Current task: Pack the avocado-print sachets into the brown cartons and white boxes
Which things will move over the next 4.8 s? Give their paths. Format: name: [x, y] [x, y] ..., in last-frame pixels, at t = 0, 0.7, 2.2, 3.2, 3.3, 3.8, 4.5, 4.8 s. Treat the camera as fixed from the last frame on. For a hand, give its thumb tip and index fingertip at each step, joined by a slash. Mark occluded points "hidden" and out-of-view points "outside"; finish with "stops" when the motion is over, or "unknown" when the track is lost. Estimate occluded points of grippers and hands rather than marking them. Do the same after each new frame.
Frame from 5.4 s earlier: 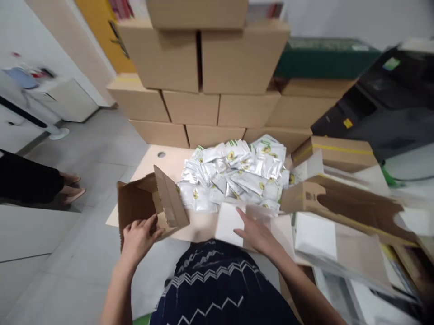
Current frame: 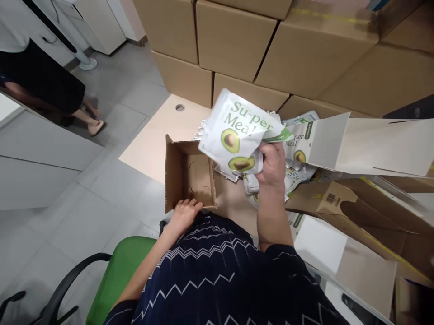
open brown carton: [190, 176] [197, 173] stops
avocado-print sachet: [239, 134] [217, 179] hidden [209, 203] [209, 203] [209, 203] hidden hidden
avocado-print sachet: hidden hidden hidden [261, 143] [228, 148] [198, 194] [205, 202] [206, 202]
left hand: [198, 208]/[199, 209] [189, 208]/[190, 199] [196, 205]/[197, 193] [193, 208]/[201, 204] [195, 208]/[201, 205] [198, 209]/[201, 206] [199, 206]/[198, 193] [197, 206]/[197, 197]
right hand: [256, 144]/[250, 135] [223, 175]/[219, 171] [197, 206]/[201, 208] [283, 160]/[276, 145] [253, 162]/[242, 149] [202, 195]/[202, 194] [204, 202]/[205, 204] [206, 205]/[208, 205]

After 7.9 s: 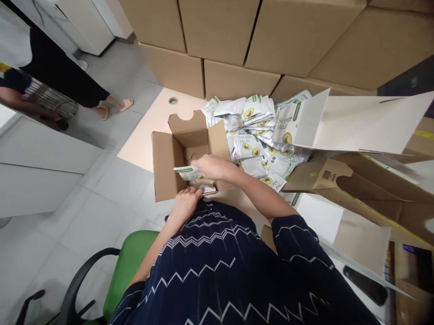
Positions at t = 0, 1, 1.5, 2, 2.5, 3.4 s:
avocado-print sachet: [189, 172] [204, 188] [205, 182] [205, 182] [205, 182] hidden
avocado-print sachet: hidden hidden [239, 143] [245, 142] [195, 138] [202, 185]
left hand: [199, 196]/[203, 190] [200, 193]/[195, 180] [199, 194]/[197, 183] [199, 194]/[197, 184] stops
right hand: [200, 172]/[195, 171] [196, 183]/[197, 183] [233, 151]/[245, 137] [252, 147]/[249, 142] [216, 139]/[205, 134] [194, 186]/[197, 186]

